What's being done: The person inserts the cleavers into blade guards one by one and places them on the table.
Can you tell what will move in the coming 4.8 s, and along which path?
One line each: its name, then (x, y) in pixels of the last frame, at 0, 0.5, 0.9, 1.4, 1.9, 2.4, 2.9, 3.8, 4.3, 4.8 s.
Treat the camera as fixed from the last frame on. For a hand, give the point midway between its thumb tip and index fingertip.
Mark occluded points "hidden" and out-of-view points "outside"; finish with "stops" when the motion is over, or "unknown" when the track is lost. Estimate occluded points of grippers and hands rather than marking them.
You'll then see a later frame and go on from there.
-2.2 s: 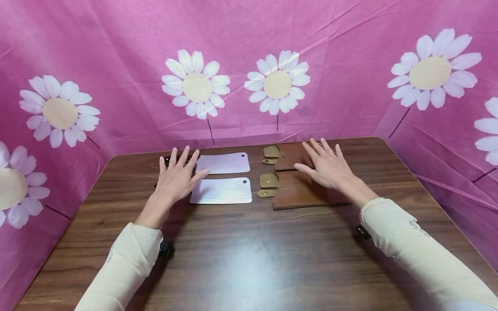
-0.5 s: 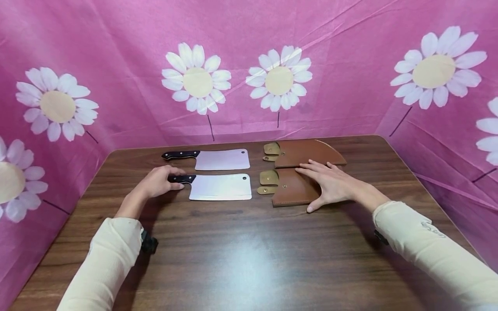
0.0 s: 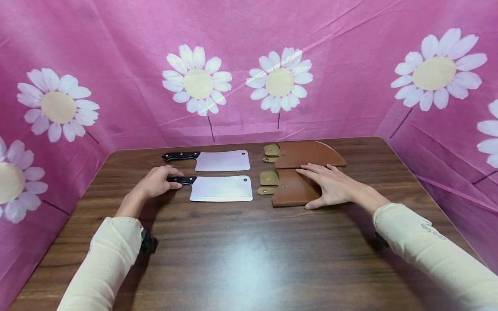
steel cleaver with black handle: (209, 187) (206, 186) (207, 185) (207, 184) (209, 178) (213, 177) (215, 176) (222, 177) (225, 175) (229, 176)
brown leather blade guard: (307, 188) (306, 186) (305, 179) (303, 179) (302, 177) (300, 177) (298, 176) (291, 176) (288, 176) (286, 177)
left hand: (185, 182) (183, 181) (183, 182) (181, 179) (181, 175) (185, 174) (187, 172) (195, 171) (200, 170) (205, 170)
right hand: (306, 189) (309, 185) (309, 181) (307, 179) (305, 179) (302, 178) (299, 178) (292, 178) (289, 178) (285, 178)

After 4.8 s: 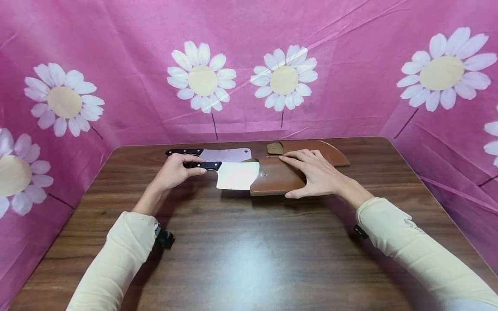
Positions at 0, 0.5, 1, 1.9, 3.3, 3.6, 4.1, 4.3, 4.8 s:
brown leather blade guard: (289, 175) (284, 175) (280, 176) (274, 177) (272, 182) (272, 186) (271, 190) stops
left hand: (209, 167) (214, 166) (219, 167) (226, 167) (232, 172) (232, 176) (232, 181) stops
right hand: (288, 177) (284, 175) (280, 176) (273, 179) (269, 183) (267, 189) (266, 193) stops

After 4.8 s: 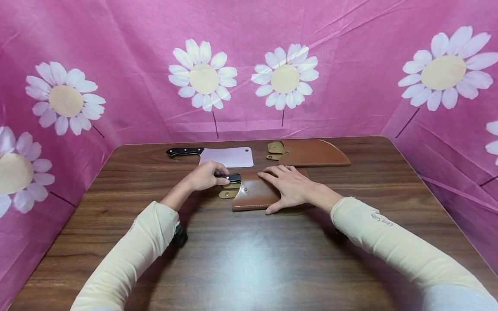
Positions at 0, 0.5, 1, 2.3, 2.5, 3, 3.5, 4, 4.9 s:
curved brown leather blade guard: (311, 153) (311, 153) (311, 153) (311, 153) (303, 152) (302, 151) (303, 148) stops
left hand: (233, 180) (227, 171) (213, 155) (197, 148) (197, 151) (195, 151) stops
right hand: (266, 193) (275, 172) (286, 155) (308, 149) (307, 151) (308, 153) (309, 151) (309, 148) (307, 148)

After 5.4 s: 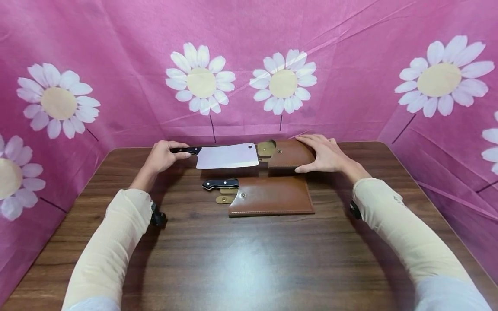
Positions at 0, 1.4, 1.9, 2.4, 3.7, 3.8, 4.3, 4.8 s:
steel cleaver with black handle: (215, 155) (227, 159) (232, 159) (236, 157) (235, 150) stops
curved brown leather blade guard: (300, 155) (290, 161) (287, 161) (282, 160) (270, 160) stops
left hand: (191, 151) (205, 151) (212, 151) (219, 150) (230, 148) stops
right hand: (302, 153) (291, 161) (288, 160) (282, 159) (270, 159) (270, 159) (268, 158) (266, 157)

